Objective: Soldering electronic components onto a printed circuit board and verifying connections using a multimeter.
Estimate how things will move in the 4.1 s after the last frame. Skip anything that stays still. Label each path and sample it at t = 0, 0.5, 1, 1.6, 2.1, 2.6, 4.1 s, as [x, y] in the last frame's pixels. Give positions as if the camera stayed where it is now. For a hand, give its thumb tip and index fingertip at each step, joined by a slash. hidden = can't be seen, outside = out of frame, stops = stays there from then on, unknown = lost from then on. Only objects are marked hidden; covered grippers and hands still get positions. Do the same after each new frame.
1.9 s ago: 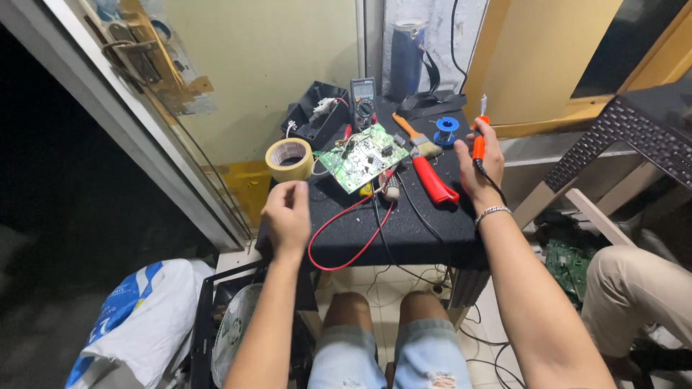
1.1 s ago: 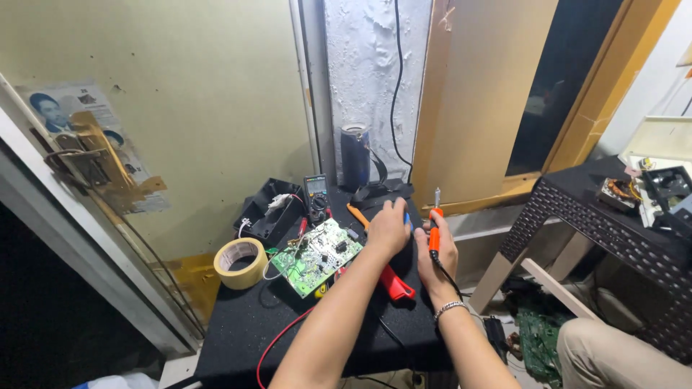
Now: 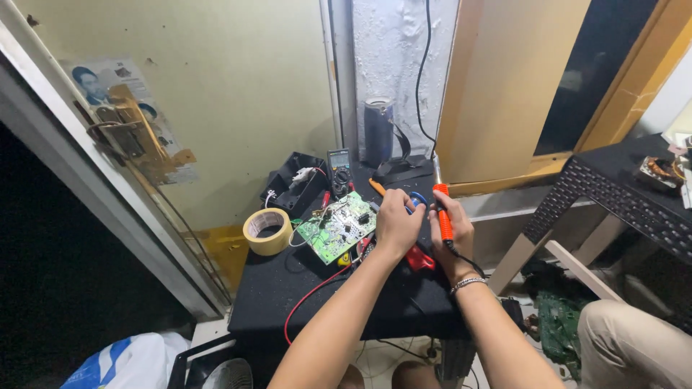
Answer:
orange soldering iron: [442, 202] [446, 199] [443, 203] [437, 191] [457, 189] [458, 191] [426, 191]
blue solder wire spool: [415, 202] hidden hidden [313, 195] [315, 193] hidden hidden
left hand: [421, 206]/[410, 211] [411, 217]/[415, 206] [351, 193]/[346, 196] [314, 179]/[317, 173] [307, 184]/[312, 176] [309, 182]/[310, 175] [329, 191]/[338, 188]
right hand: [434, 211]/[435, 192] [439, 216]/[439, 191] [435, 208]/[438, 193] [447, 183]/[442, 186] [455, 199]/[460, 206] [460, 204]/[466, 206] [435, 183]/[427, 186]

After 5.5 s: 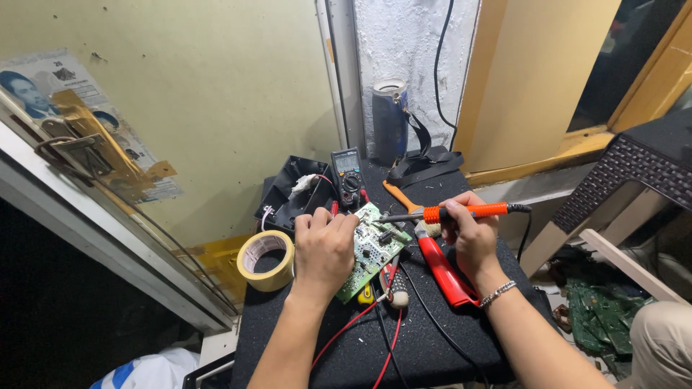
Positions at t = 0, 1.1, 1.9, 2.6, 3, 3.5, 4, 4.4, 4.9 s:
orange soldering iron: [443, 214] [441, 215] [442, 215] [461, 207] [461, 206] [449, 208] [439, 211] stops
left hand: [345, 226]/[354, 226] [344, 228]/[354, 229] [344, 222]/[352, 222] [313, 314]/[295, 299] [368, 225]/[362, 210] [356, 219]/[352, 218] [352, 221]/[350, 222] [356, 219]/[347, 222] [359, 219]/[348, 222]
right hand: [448, 203]/[440, 209] [444, 203]/[438, 210] [446, 203]/[439, 210] [473, 196]/[467, 205] [473, 196]/[462, 201] [458, 198]/[449, 202] [446, 201]/[438, 205] [441, 202]/[434, 205] [438, 205]/[432, 207]

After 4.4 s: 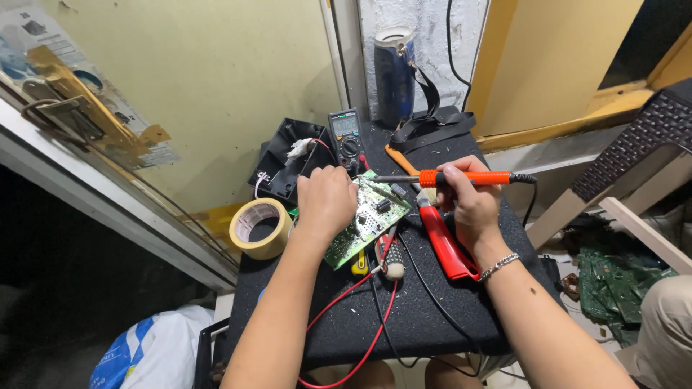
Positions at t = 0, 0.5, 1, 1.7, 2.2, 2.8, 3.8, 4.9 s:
orange soldering iron: [439, 178] [439, 181] [439, 181] [442, 182] [427, 180] [421, 179] stops
left hand: [352, 185]/[344, 187] [356, 185]/[345, 188] [357, 186]/[344, 188] [357, 187]/[349, 191] [370, 186]/[363, 187] [370, 186]/[361, 185] [367, 191]/[361, 191] [366, 190]/[360, 198]
right hand: [444, 167]/[437, 170] [440, 170]/[434, 172] [440, 171]/[434, 174] [444, 171]/[437, 174] [413, 185]/[412, 160] [407, 200]/[405, 162] stops

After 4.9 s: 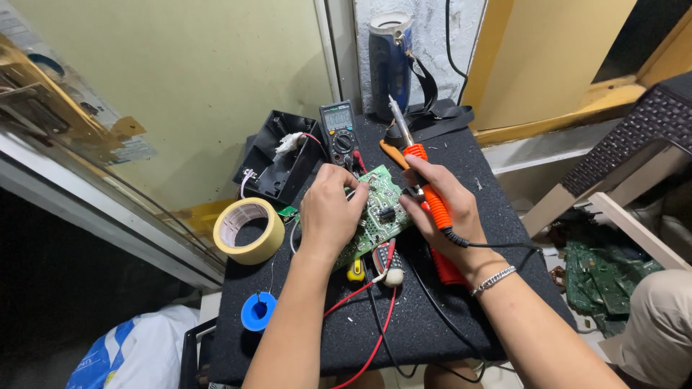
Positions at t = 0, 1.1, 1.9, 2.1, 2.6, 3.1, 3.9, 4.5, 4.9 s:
orange soldering iron: [423, 173] [452, 198] [448, 200] [447, 201] [445, 204] [438, 215] stops
right hand: [405, 195]/[409, 155] [463, 183]/[448, 189] [459, 184]/[444, 192] [458, 186]/[442, 194] [457, 192]/[440, 199] [443, 204]/[433, 212] [439, 210]/[431, 217] stops

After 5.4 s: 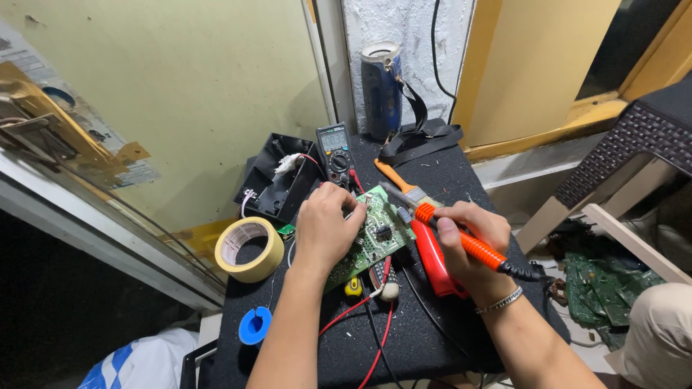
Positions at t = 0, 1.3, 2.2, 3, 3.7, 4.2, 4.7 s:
orange soldering iron: [436, 219] [466, 196] [450, 206] [448, 207] [445, 210] stops
blue solder wire spool: [256, 326] [331, 237] [360, 219] [360, 218] [364, 217] stops
green printed circuit board: [367, 234] [384, 230] stops
left hand: [363, 206]/[354, 212] [340, 230]/[336, 221] [361, 217]/[354, 218] [360, 217]/[355, 220] [363, 216]/[358, 218] stops
right hand: [443, 217]/[433, 214] [468, 182]/[468, 185] [451, 192]/[447, 201] [449, 192]/[446, 202] [445, 196]/[443, 203] stops

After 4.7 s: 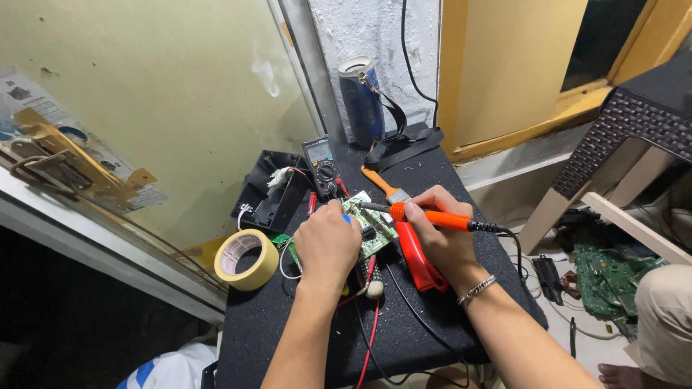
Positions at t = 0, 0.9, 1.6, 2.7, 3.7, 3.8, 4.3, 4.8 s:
orange soldering iron: [413, 214] [413, 215] [427, 196] [385, 185] [378, 185] stops
blue solder wire spool: [347, 219] [344, 222] [278, 271] [256, 320] stops
green printed circuit board: [363, 230] [363, 230] [363, 230] [349, 228] [345, 229] [344, 227] [342, 233] [340, 236]
left hand: [345, 221]/[340, 224] [344, 222]/[339, 223] [289, 258]/[280, 256] [344, 205]/[346, 189] [337, 205]/[337, 201] [340, 205]/[341, 200] [339, 204]/[334, 203] [336, 207]/[330, 203]
right hand: [410, 203]/[409, 206] [410, 203]/[410, 207] [426, 188]/[426, 194] [372, 214]/[368, 178] [376, 212]/[366, 184] stops

